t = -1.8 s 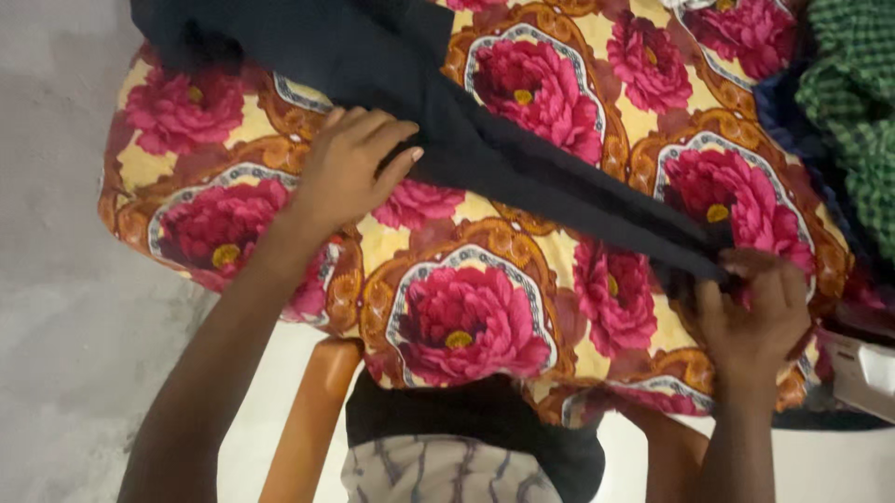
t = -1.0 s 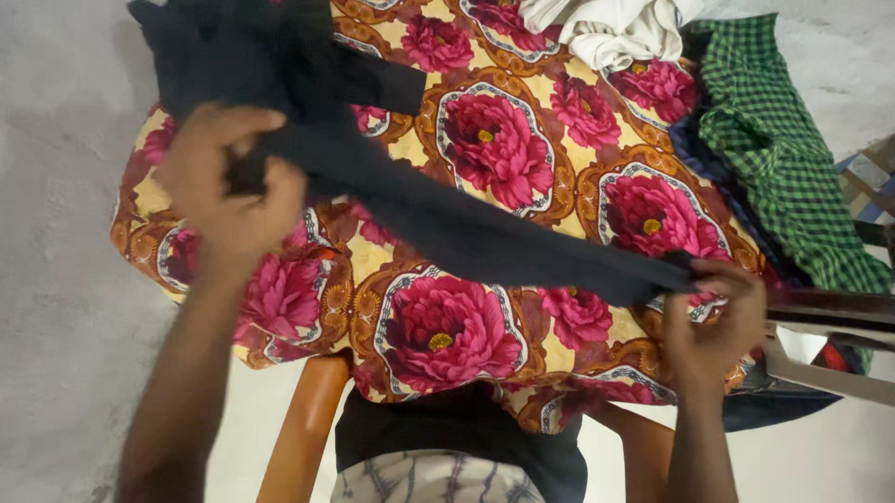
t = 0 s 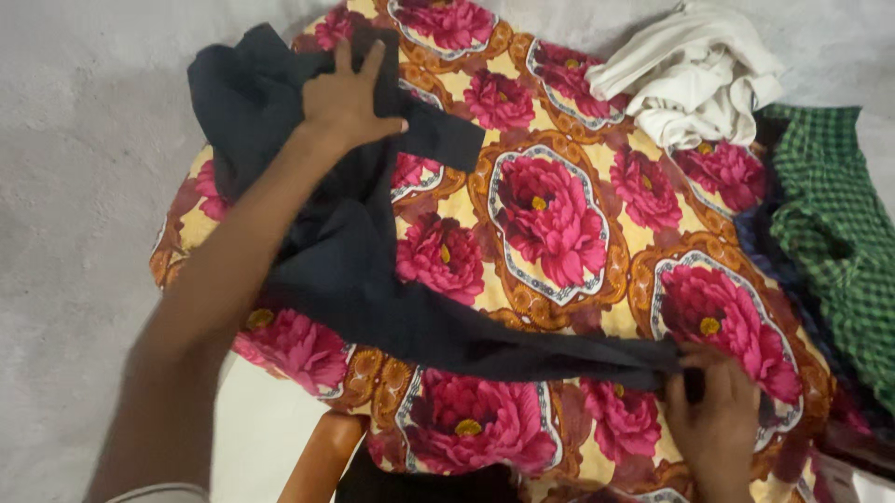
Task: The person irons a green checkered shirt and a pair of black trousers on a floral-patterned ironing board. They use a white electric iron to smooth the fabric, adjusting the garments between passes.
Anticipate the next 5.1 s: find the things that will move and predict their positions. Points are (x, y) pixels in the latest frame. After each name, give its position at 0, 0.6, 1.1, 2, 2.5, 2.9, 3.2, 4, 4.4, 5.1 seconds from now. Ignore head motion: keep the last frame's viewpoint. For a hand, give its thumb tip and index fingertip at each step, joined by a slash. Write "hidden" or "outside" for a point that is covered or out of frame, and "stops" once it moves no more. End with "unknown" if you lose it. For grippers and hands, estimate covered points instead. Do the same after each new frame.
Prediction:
black long-sleeved garment: (343, 265) (341, 266) (348, 267) (333, 273) (345, 289) (376, 234) (323, 240) (411, 218) (404, 224) (403, 246)
left hand: (397, 128)/(374, 43) (327, 102)/(319, 97) (418, 147)/(421, 117) (357, 60)/(341, 61) (410, 304)/(407, 278) (349, 243)/(346, 207) (241, 205)/(230, 160) (409, 243)/(407, 198) (373, 291)/(378, 270) (485, 355)/(490, 305)
right hand: (675, 371)/(689, 362) (668, 373)/(682, 363) (673, 374)/(686, 364) (669, 371)/(683, 362) (729, 378)/(743, 386) (785, 409)/(801, 421) (750, 441)/(755, 433) (708, 397)/(732, 378) (691, 433)/(701, 391) (665, 420)/(700, 369)

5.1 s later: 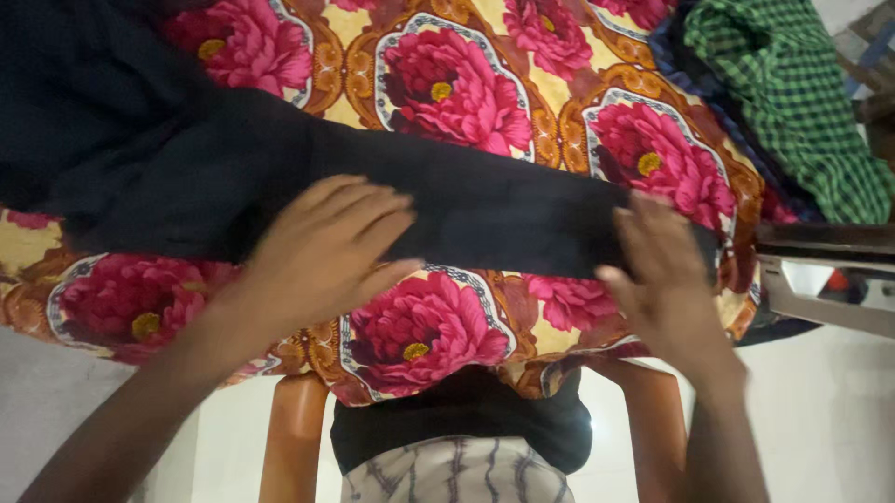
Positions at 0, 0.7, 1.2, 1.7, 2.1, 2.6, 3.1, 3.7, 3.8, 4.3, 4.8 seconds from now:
white electric iron: (832, 272) (832, 272) (832, 272) (832, 272) (832, 272) (832, 272) (832, 272) (856, 249) (851, 242) (820, 296) (727, 287)
left hand: (408, 274)/(396, 221) (481, 262)/(467, 164) (456, 244)/(435, 147) (525, 268)/(508, 173) (605, 282)/(621, 199) (610, 281)/(622, 195) (604, 289)/(624, 205) (600, 283)/(623, 205) (598, 283)/(624, 208) (598, 284)/(617, 208) (592, 283)/(611, 209)
right hand: (599, 272)/(622, 212) (608, 242)/(647, 193) (622, 252)/(664, 205) (621, 264)/(683, 213) (619, 264)/(690, 211) (625, 261)/(693, 208) (732, 310)/(722, 311) (827, 282)/(828, 273) (841, 267)/(845, 260) (841, 278)/(859, 240) (722, 278)/(758, 228)

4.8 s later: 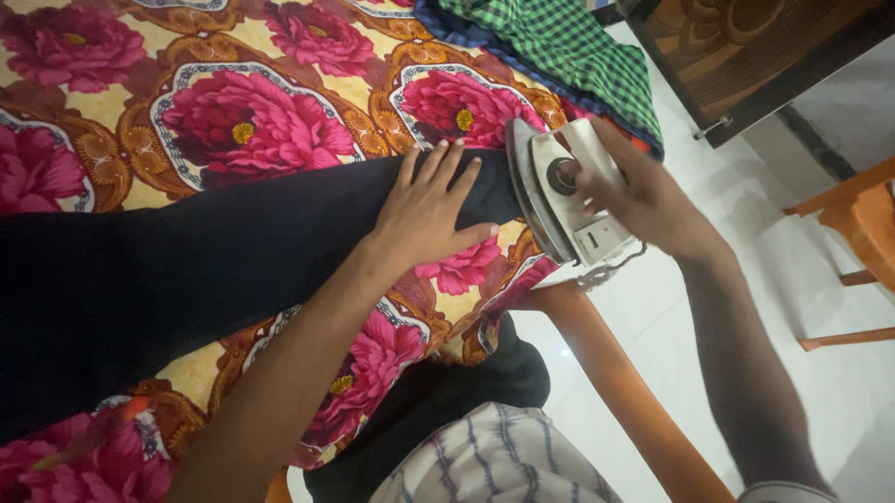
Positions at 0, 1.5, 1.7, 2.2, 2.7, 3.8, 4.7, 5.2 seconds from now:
white electric iron: (571, 189) (489, 202) (389, 253) (242, 281) (230, 314) (151, 276) (263, 261) (319, 253)
left hand: (488, 232)/(472, 159) (288, 270)/(230, 206) (196, 271)/(129, 221) (109, 285)/(76, 250) (12, 283)/outside (51, 258)/(42, 255) (108, 265)/(90, 242) (123, 263)/(105, 241)
right hand: (583, 178)/(590, 122) (524, 217)/(514, 151) (417, 266)/(393, 200) (241, 292)/(184, 226) (226, 334)/(164, 271) (123, 276)/(70, 213) (257, 266)/(226, 208) (325, 258)/(306, 203)

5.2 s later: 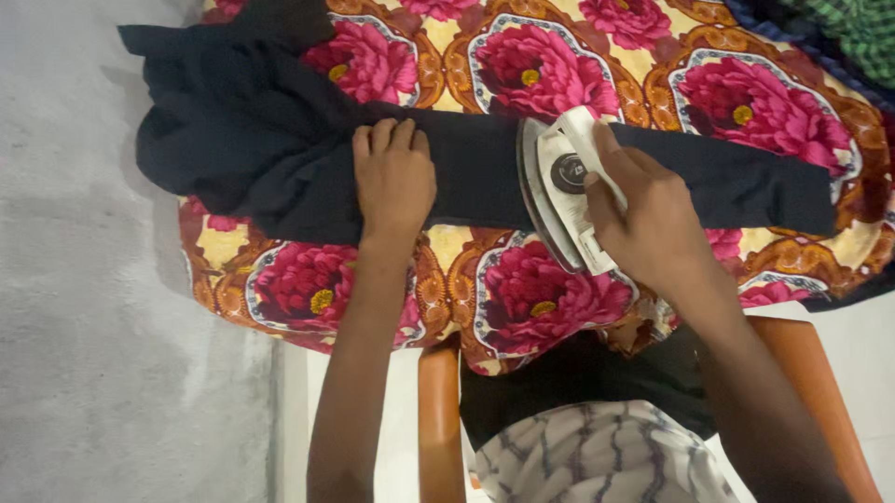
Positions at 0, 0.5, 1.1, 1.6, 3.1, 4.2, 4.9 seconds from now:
white electric iron: (568, 189) (583, 182) (638, 185) (681, 171) (754, 202) (769, 180) (768, 156)
left hand: (422, 155)/(417, 135) (522, 163)/(512, 125) (530, 183)/(521, 132) (536, 181)/(527, 130) (643, 203)/(657, 156) (640, 197)/(659, 151) (637, 197)/(656, 150)
right hand: (595, 184)/(599, 132) (601, 178)/(611, 121) (662, 178)/(681, 129) (707, 161)/(735, 105) (743, 244)/(802, 194) (745, 203)/(811, 152) (744, 167)/(811, 116)

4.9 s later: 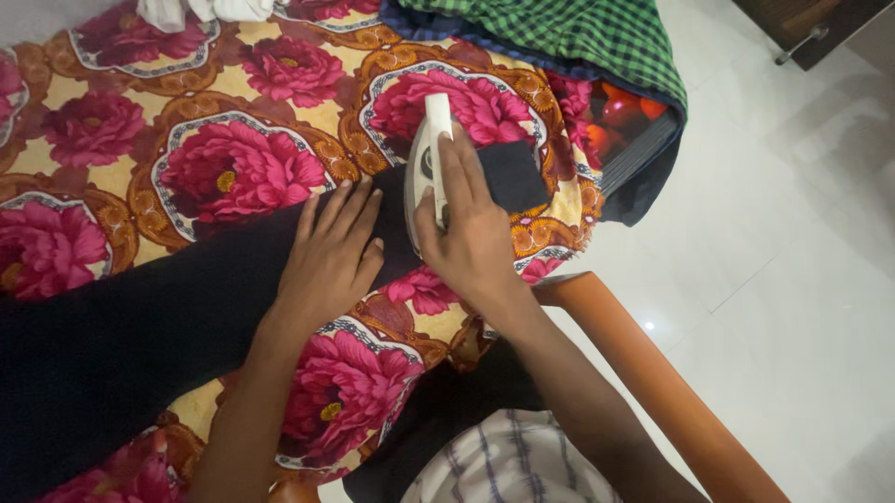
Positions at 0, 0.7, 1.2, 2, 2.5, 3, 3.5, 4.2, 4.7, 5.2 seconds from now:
white electric iron: (436, 179) (430, 185) (491, 133) (589, 96) (605, 50) (633, 63) (642, 86) (575, 142) stops
left hand: (376, 245)/(372, 193) (375, 249)/(370, 196) (375, 244)/(370, 192) (376, 245)/(370, 193) (378, 246)/(373, 195) (378, 244)/(374, 193) (383, 242)/(375, 192) (391, 248)/(380, 201) (355, 266)/(323, 211) (183, 304)/(146, 269)
right hand: (427, 194)/(445, 134) (434, 203)/(449, 145) (548, 112)/(553, 54) outside/(626, 37) (637, 26)/(631, 4) (670, 58)/(666, 57) (639, 121)/(633, 126) (511, 215)/(524, 194) (487, 210)/(491, 202) (477, 193)/(487, 177)

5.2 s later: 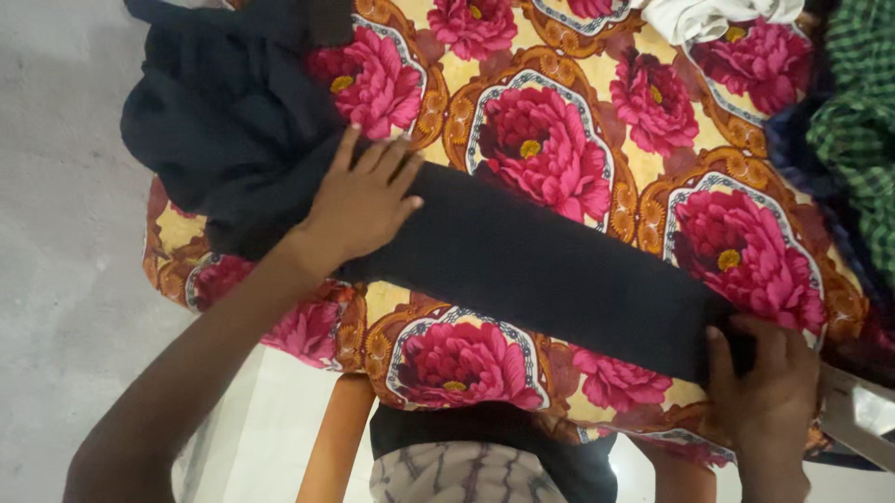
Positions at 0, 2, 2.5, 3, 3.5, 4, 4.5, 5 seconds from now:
black long-sleeved garment: (371, 203) (456, 58) (390, 141) (413, 189) (401, 188) stops
left hand: (416, 206)/(414, 156) (405, 10)/outside (321, 158)/(326, 145) (393, 243)/(372, 213) (505, 259)/(493, 191) (504, 269)/(493, 190) (521, 297)/(519, 212) (630, 412)/(685, 330)
right hand: (715, 330)/(742, 329) (800, 306)/(810, 284) (741, 368)/(762, 341) (761, 424)/(750, 384) (692, 365)/(732, 325) (692, 360)/(734, 321) (695, 383)/(752, 345) (691, 424)/(764, 384)

